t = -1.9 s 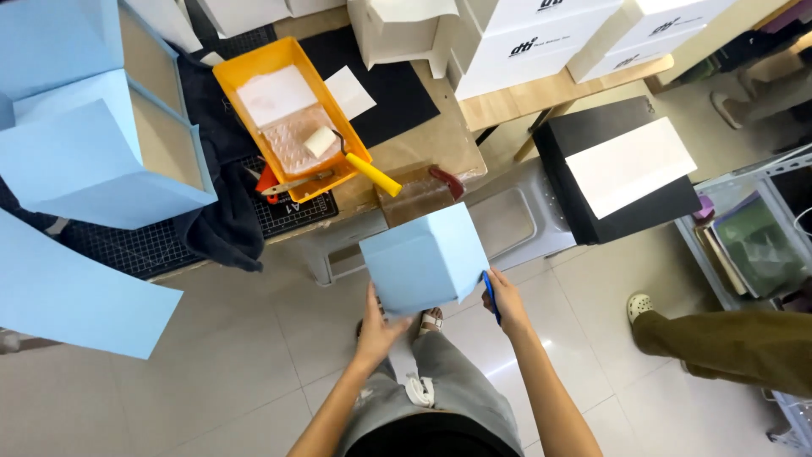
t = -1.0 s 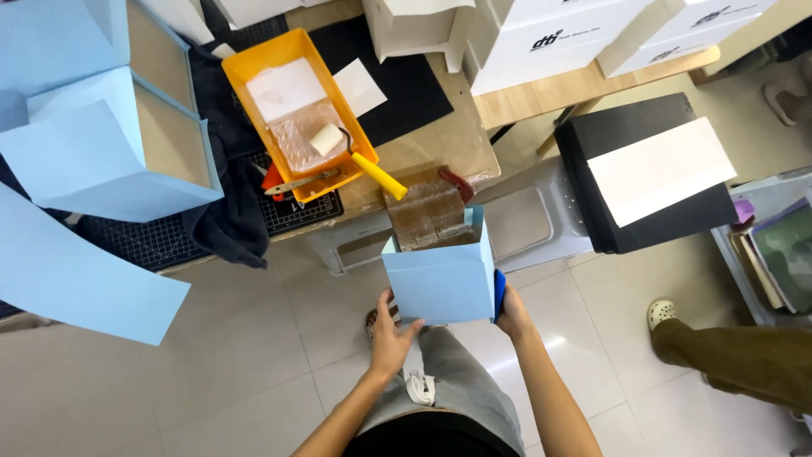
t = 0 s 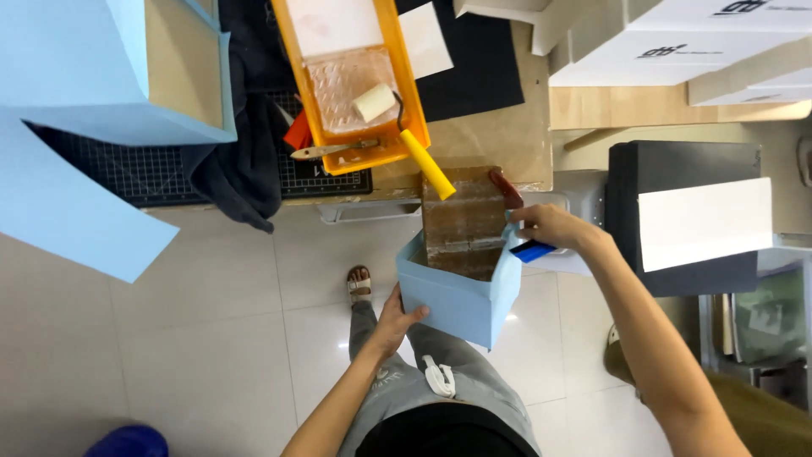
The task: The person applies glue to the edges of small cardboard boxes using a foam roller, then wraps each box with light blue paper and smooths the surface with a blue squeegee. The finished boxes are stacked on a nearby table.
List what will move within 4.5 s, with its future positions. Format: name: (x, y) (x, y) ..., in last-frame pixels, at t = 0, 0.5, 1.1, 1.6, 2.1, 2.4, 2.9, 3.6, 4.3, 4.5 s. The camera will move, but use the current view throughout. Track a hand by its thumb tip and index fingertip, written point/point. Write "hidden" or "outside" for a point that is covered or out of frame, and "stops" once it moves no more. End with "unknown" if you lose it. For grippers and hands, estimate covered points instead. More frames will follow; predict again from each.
light blue paper-wrapped box: (459, 287) (461, 288) (474, 273) (474, 276) (463, 271) (460, 273) (469, 273) stops
blue squeegee: (532, 251) (540, 250) (530, 293) (511, 255) (511, 246) (521, 250) (450, 298) (425, 287) (485, 296) (513, 279)
left hand: (433, 308)/(415, 275) (441, 306)/(418, 280) (469, 309)/(420, 267) (472, 314)/(425, 269) (452, 316)/(416, 270) (454, 317)/(417, 271) (447, 316)/(419, 273) (451, 315)/(420, 271) stops
right hand: (521, 233)/(506, 225) (527, 232)/(519, 215) (533, 286)/(528, 272) (505, 261)/(513, 238) (495, 249)/(514, 235) (504, 252)/(525, 239) (453, 305)/(473, 289) (425, 287)/(420, 275) (479, 294)/(480, 281) (510, 277)/(514, 265)

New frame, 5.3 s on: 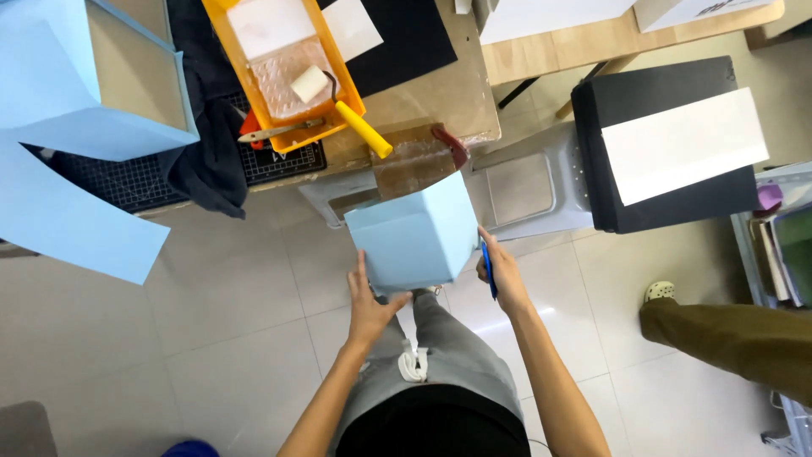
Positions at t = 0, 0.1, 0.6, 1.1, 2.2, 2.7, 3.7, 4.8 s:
blue squeegee: (488, 269) (490, 264) (481, 226) (465, 212) (471, 232) (380, 250) (390, 242) (481, 243)
left hand: (411, 295)/(360, 250) (422, 290)/(379, 248) (426, 261)/(388, 225) (426, 264)/(389, 229) (418, 269)/(364, 235) (414, 271)/(358, 237) (415, 271)/(359, 234) (394, 278)/(379, 263)
right hand: (491, 237)/(475, 234) (491, 230)/(474, 244) (485, 228)/(486, 204) (468, 216)/(459, 198) (449, 247)/(453, 228) (390, 245)/(372, 242) (404, 238)/(389, 227) (479, 229)/(474, 213)

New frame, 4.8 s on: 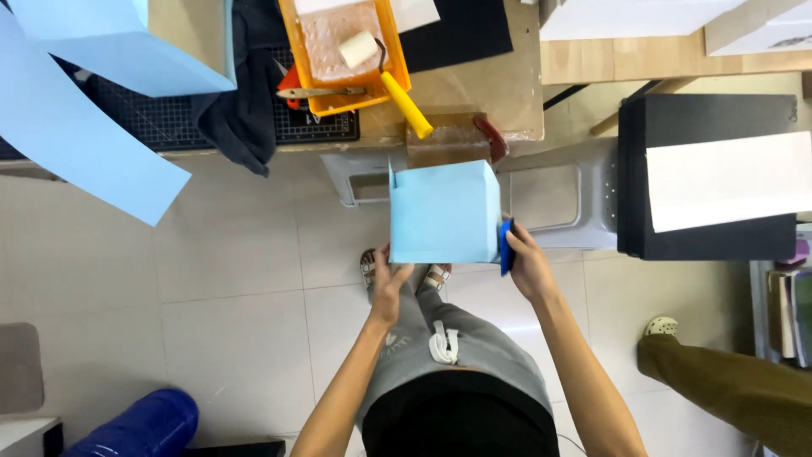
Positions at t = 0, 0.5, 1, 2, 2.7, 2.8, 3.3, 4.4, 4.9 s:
light blue paper-wrapped box: (444, 213) (453, 217) (453, 219) (450, 226) (452, 220) (444, 222) (457, 220) (449, 211) (304, 220)
blue squeegee: (506, 246) (488, 198) (484, 248) (415, 196) (505, 247) (507, 245) (494, 277) hidden hidden
left hand: (414, 265)/(400, 248) (438, 264)/(403, 225) (437, 265)/(405, 225) (418, 252)/(398, 226) (456, 278)/(408, 232) (466, 293)/(420, 239) (482, 285)/(496, 240) (394, 204)/(408, 208) unknown
right hand: (507, 232)/(505, 215) (493, 208)/(486, 193) (487, 252)/(477, 237) (423, 196)/(407, 181) (484, 239)/(500, 222) (485, 244)/(493, 231) (525, 236)/(509, 243) unknown

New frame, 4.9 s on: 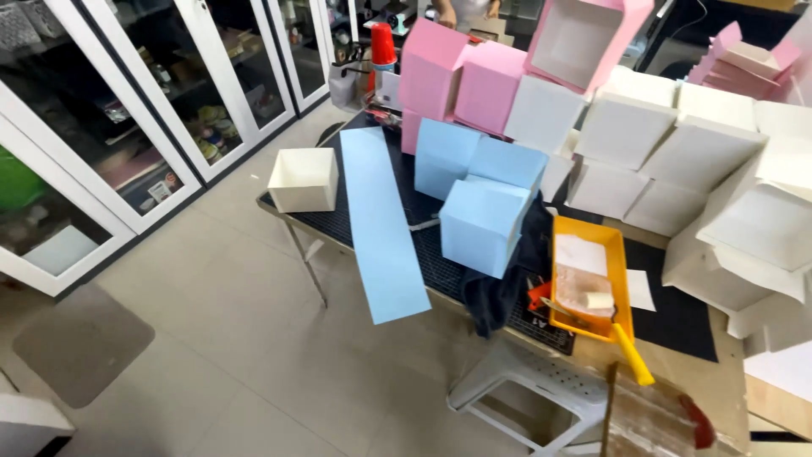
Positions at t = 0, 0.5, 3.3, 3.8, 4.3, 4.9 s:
light blue paper-wrapped box: (519, 377) (407, 307) hidden hidden hidden (426, 180)
small plain cardboard box: (304, 179) (304, 179) hidden hidden outside outside

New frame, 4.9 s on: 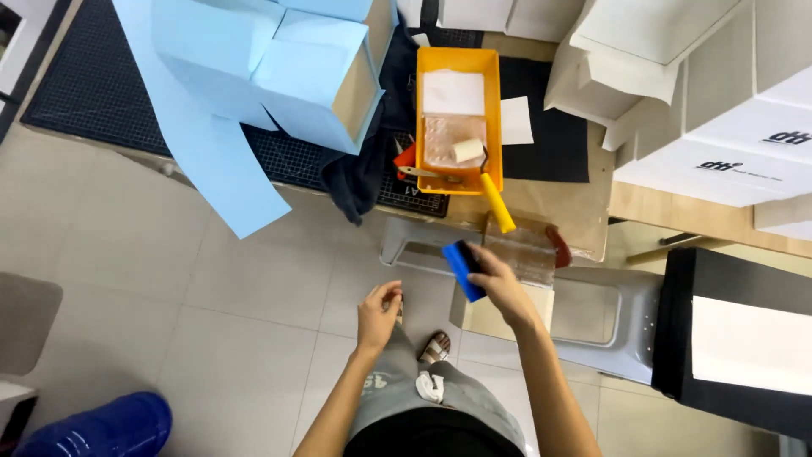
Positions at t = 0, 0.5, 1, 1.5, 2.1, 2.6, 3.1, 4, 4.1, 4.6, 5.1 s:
blue squeegee: (464, 270) (526, 177) (536, 193) stops
foam roller with yellow handle: (486, 182) (486, 182) (464, 111) (469, 127) (479, 119) (480, 145) (466, 122) (554, 269) (577, 310) (547, 330) (574, 308)
left hand: (398, 296)/(401, 283) (394, 214)/(391, 187) (420, 192)/(424, 182) (414, 183)/(423, 178) (414, 200)/(422, 174) (354, 241)/(358, 234) (317, 252)/(317, 260) (501, 365)/(482, 341) (508, 364)/(485, 341) (490, 335)/(499, 336) (490, 333)/(480, 334)
right hand: (474, 279)/(477, 241) (527, 181)/(545, 163) (455, 125)/(462, 105) (463, 137)/(463, 124) (472, 130)/(476, 118) (478, 140)/(474, 127) (465, 125)/(461, 113) (582, 301)/(567, 273) (609, 334)/(586, 315) (584, 356)/(555, 341) (610, 334)/(583, 317)

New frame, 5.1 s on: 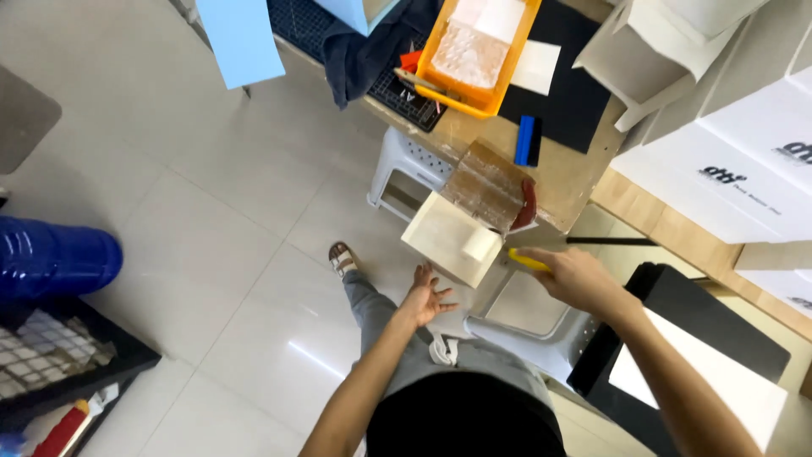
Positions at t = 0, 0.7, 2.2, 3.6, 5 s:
foam roller with yellow handle: (513, 255) (483, 224) (542, 296) (488, 253) (457, 212)
left hand: (426, 261)/(419, 268) (423, 254)/(420, 260) (426, 266)/(456, 281) (422, 259)/(407, 255) (420, 254)/(410, 255)
right hand: (531, 273)/(513, 252) (504, 249)/(490, 223) (564, 323)/(553, 303) (511, 268)/(497, 253) (475, 229)/(463, 215)

